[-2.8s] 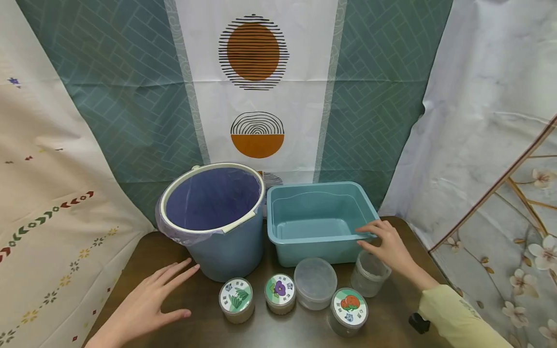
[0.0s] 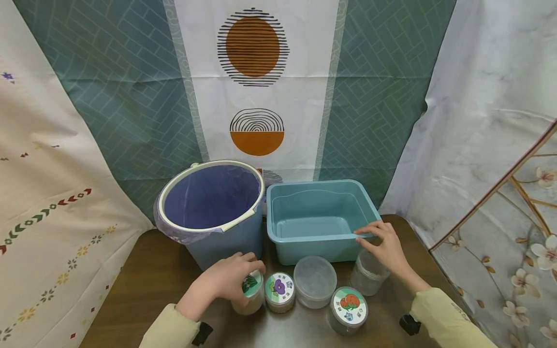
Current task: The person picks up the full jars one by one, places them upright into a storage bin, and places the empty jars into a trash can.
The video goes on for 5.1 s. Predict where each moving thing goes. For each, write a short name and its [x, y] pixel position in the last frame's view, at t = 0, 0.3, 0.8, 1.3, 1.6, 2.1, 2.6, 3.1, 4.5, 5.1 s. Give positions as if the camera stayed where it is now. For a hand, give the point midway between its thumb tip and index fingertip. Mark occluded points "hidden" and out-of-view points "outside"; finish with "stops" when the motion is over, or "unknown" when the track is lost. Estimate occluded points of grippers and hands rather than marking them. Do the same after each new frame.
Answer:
filled jar with green-picture lid: [249, 292] [256, 286] [280, 258] [295, 226] [298, 210] [300, 196] [293, 195] [295, 192] [317, 231] [317, 231]
left hand: [252, 292] [261, 284] [287, 257] [304, 223] [307, 206] [307, 189] [299, 188] [299, 189] [304, 189] [308, 194]

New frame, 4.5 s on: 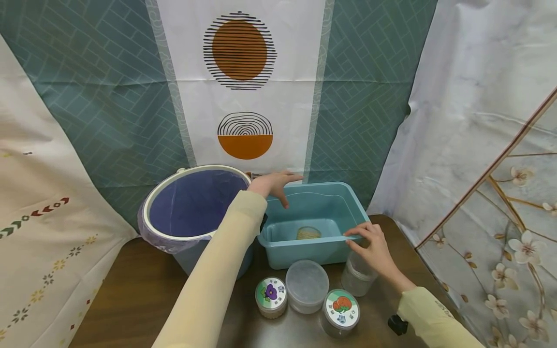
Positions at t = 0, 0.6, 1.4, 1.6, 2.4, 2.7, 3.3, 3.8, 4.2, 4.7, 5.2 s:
left hand: [294, 192] [298, 197] [301, 222] [298, 233] [286, 275] [277, 284] [277, 297] [280, 296] [281, 298] [279, 297] [278, 289]

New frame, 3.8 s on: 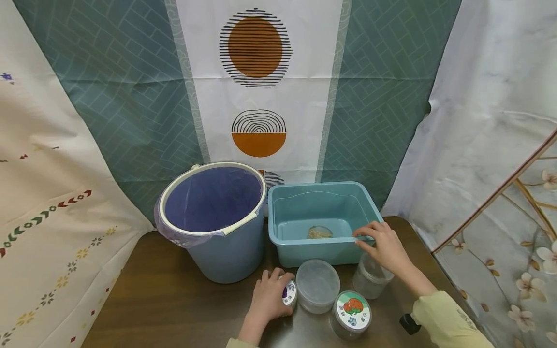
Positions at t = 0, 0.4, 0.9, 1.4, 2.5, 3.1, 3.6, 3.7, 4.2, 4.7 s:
filled jar with purple-flower lid: [282, 295] [282, 295] [281, 295] [281, 286] [297, 213] [292, 195] [288, 190] [290, 188] stops
left hand: [290, 295] [291, 297] [290, 296] [289, 288] [304, 214] [300, 192] [296, 185] stops

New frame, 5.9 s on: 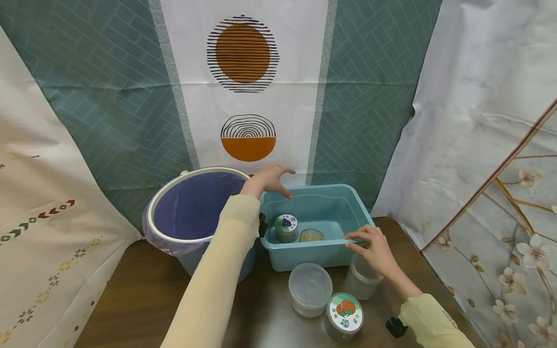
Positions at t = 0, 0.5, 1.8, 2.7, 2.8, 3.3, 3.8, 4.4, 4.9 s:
left hand: [291, 185] [291, 187] [208, 222] [187, 247] stops
right hand: [344, 243] [344, 244] [343, 244] [343, 244] [343, 244] [344, 243] [344, 244] [346, 257] [330, 295]

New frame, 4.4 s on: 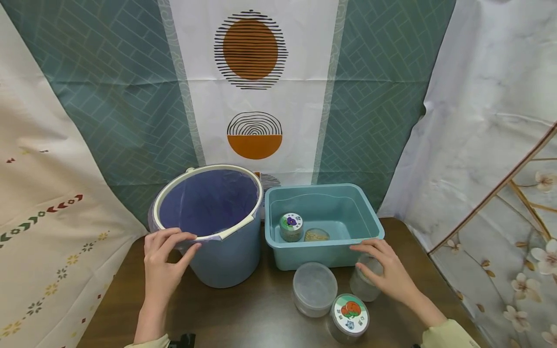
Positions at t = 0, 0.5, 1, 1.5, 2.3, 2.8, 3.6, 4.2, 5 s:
empty jar with red-picture lid: [349, 318] [349, 318] [346, 321] [347, 320] [324, 275] [282, 233] [217, 182] [191, 184] [185, 198]
right hand: [352, 258] [336, 295] [334, 320] [339, 319] [314, 276] [267, 233] [197, 179] [173, 180] [167, 195]

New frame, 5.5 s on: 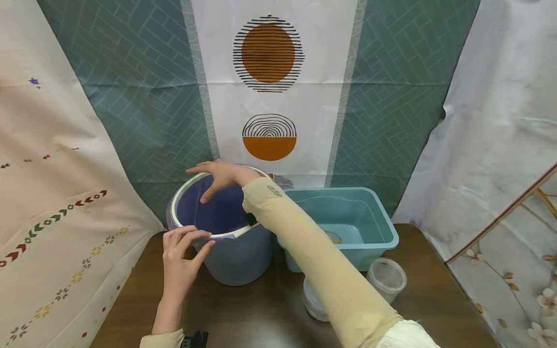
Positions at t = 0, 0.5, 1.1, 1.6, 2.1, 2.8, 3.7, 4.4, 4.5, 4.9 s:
right hand: [191, 187] [198, 185] [250, 205] [304, 237] [310, 266] [307, 284] [307, 296] [304, 299] [302, 300] [292, 292]

